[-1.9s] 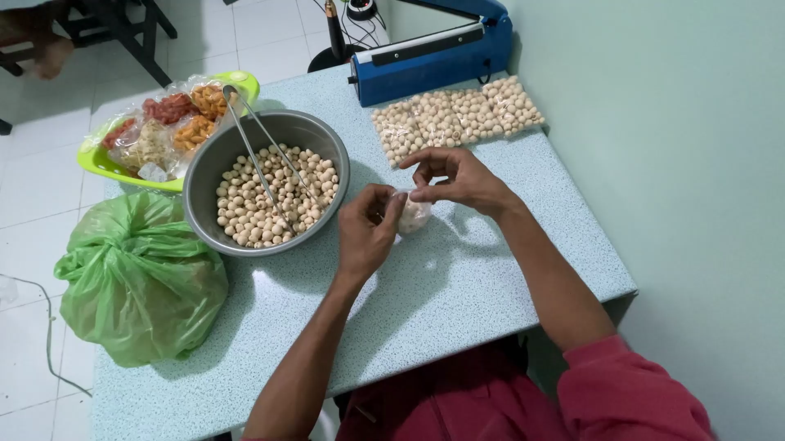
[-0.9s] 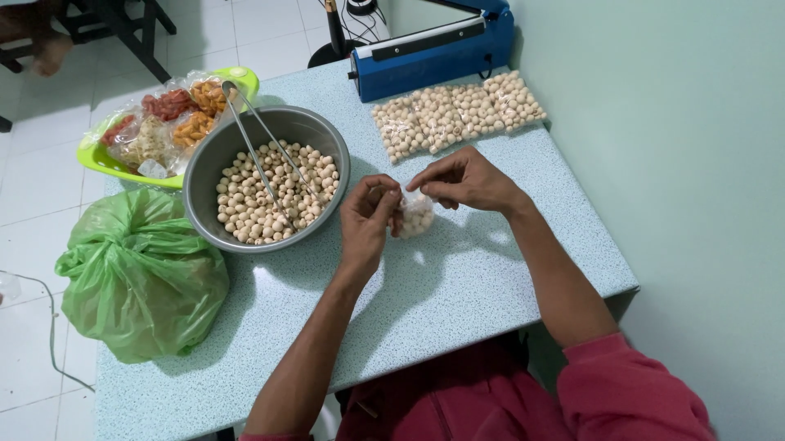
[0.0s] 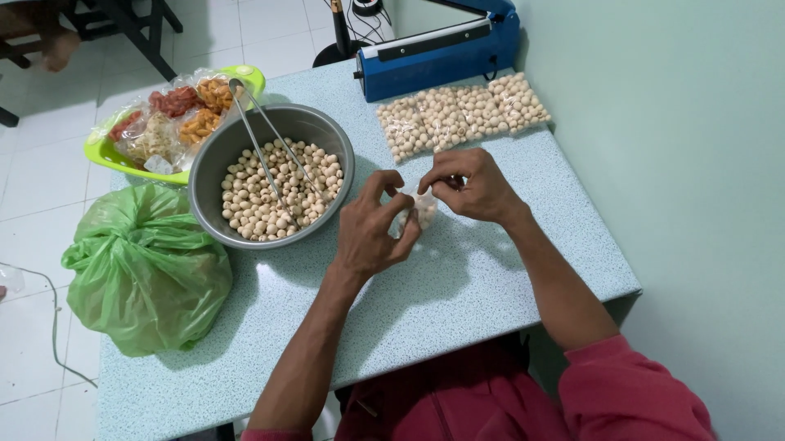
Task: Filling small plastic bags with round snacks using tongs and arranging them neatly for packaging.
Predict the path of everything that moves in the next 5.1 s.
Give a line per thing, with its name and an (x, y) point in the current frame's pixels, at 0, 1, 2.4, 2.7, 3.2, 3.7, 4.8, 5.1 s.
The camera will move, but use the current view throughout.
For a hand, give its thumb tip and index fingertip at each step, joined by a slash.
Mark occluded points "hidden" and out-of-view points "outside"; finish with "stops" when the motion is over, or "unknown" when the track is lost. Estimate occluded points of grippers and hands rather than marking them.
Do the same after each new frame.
small clear plastic bag of round snacks: (420, 211) (418, 213) (408, 217) (410, 216) (409, 207) (413, 203) (415, 179) (408, 200)
left hand: (415, 213)/(407, 215) (406, 198)/(398, 220) (419, 207)/(403, 210) (420, 207)/(402, 212) (409, 206)/(395, 168) (423, 242)/(407, 209) (395, 234)/(364, 167) (313, 140)/(294, 138)
right hand: (433, 181)/(423, 190) (431, 197)/(405, 187) (423, 184)/(405, 183) (424, 185)/(407, 184) (427, 180)/(409, 175) (429, 168)/(417, 157) (412, 220)/(399, 180) (409, 230)/(400, 198)

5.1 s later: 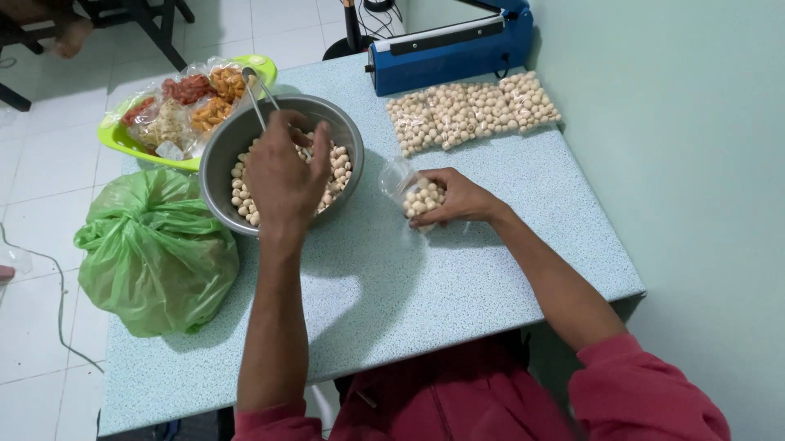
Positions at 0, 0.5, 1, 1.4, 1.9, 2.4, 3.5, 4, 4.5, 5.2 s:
small clear plastic bag of round snacks: (416, 194) (406, 206) stops
metal tongs: (265, 110) (280, 129) (246, 114) (259, 128) (246, 122) (244, 118) (236, 103) (241, 126) (249, 133) (244, 128)
left hand: (325, 129)/(306, 126) (299, 133)/(252, 125) (271, 115)/(244, 112) (284, 131)/(260, 136) (261, 113)/(235, 121) (255, 101)/(236, 108) (266, 98)/(232, 91) (273, 131)/(239, 132) (272, 130)/(251, 139) (254, 114)/(239, 125)
right hand: (416, 223)/(407, 192) (405, 240)/(397, 211) (399, 245)/(393, 209) (388, 239)/(387, 200) (386, 237)/(384, 204) (385, 237)/(384, 202) (384, 228)/(386, 199) (386, 234)/(388, 204) stops

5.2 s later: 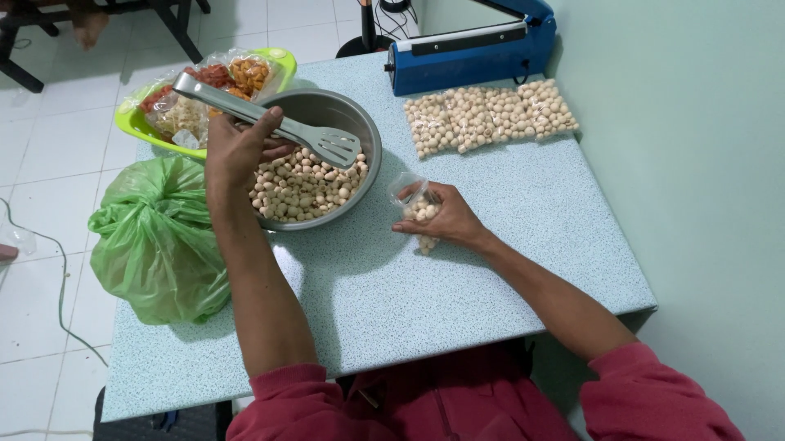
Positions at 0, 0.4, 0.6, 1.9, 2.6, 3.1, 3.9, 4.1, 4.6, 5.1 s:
metal tongs: (266, 120) (314, 114) (325, 116) (266, 123) (266, 125) (288, 115) (313, 95) (250, 84) (266, 161) (265, 156)
left hand: (277, 106)/(259, 117) (326, 105)/(308, 106) (340, 110)/(322, 108) (307, 123)/(258, 126) (280, 114)/(252, 125) (292, 103)/(276, 113) (336, 99)/(302, 82) (283, 77)/(242, 67) (288, 156)/(253, 149) (287, 150)/(249, 141)

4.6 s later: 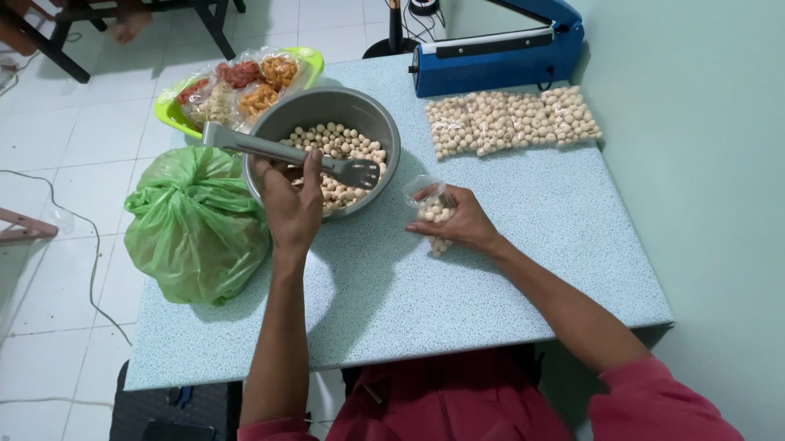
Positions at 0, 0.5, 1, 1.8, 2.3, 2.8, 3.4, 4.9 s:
metal tongs: (291, 154) (290, 150) (335, 113) (324, 120) (294, 116) (297, 118) (347, 116) (301, 126)
left hand: (312, 151)/(280, 142) (311, 145)/(276, 135) (359, 126)/(328, 95) (350, 142)/(319, 123) (320, 117)/(301, 117) (315, 116)/(295, 118) (372, 119)/(352, 116) (321, 125)/(304, 117)

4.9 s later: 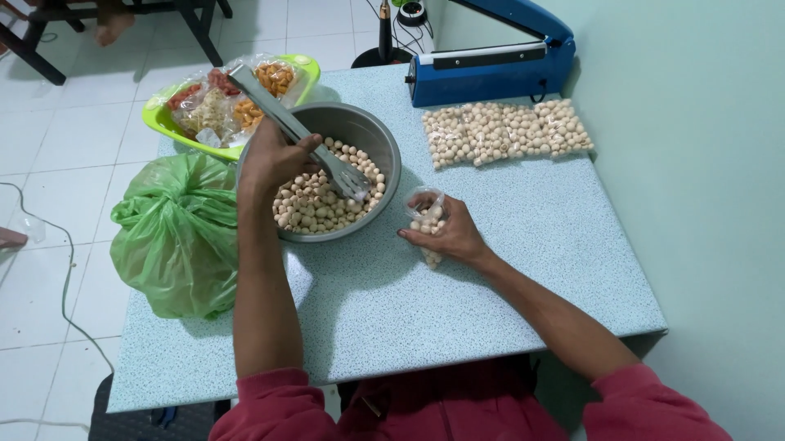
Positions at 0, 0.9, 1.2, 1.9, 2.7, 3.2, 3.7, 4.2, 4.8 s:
small clear plastic bag of round snacks: (427, 223) (427, 224) (427, 224) (424, 226) (442, 213) (438, 214) (444, 215) (433, 217) (433, 218)
metal tongs: (298, 134) (342, 122) (361, 123) (302, 120) (328, 141) (328, 141) (328, 141) (320, 121) (298, 113)
round beige snack: hidden (401, 216) (392, 221) (369, 232) hidden hidden hidden hidden hidden
left hand: (319, 134)/(300, 124) (357, 120)/(334, 111) (383, 131)/(354, 113) (332, 128)/(285, 102) (405, 247)/(414, 237) (376, 261)/(384, 239) (441, 228)/(440, 192) (344, 128)/(304, 158) (335, 113)/(306, 125)
right hand: (400, 238)/(407, 211) (400, 239)/(408, 211) (403, 238)/(410, 215) (401, 241)/(405, 211) (413, 223)/(423, 196) (410, 223)/(419, 199) (412, 228)/(423, 213) (406, 231)/(415, 206) (405, 231)/(413, 207)

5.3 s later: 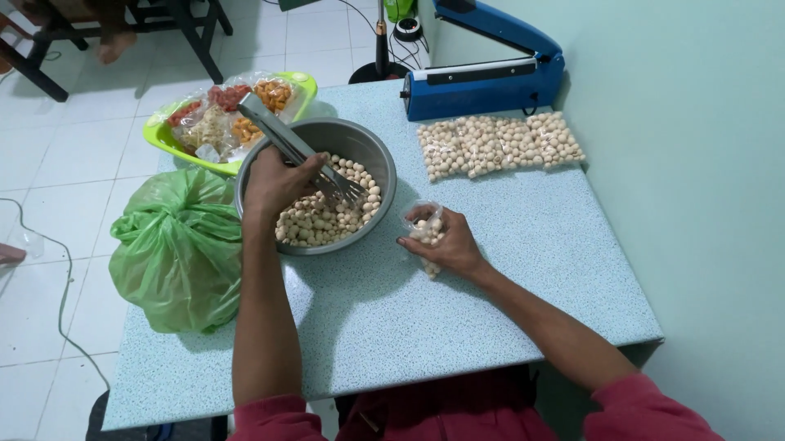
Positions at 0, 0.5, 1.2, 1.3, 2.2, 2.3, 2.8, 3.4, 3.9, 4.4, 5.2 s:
metal tongs: (300, 151) (309, 149) (298, 145) (296, 144) (352, 141) (358, 141) (287, 126) (312, 147) (284, 141) (328, 144) (287, 123)
left hand: (327, 150)/(308, 165) (335, 166)/(311, 148) (318, 146)/(298, 141) (316, 145)/(295, 141) (379, 157)/(350, 132) (384, 155)/(351, 129) (318, 138)/(289, 134) (343, 164)/(310, 150) (303, 141)/(275, 137) (345, 146)/(327, 134) (322, 131)/(287, 115)

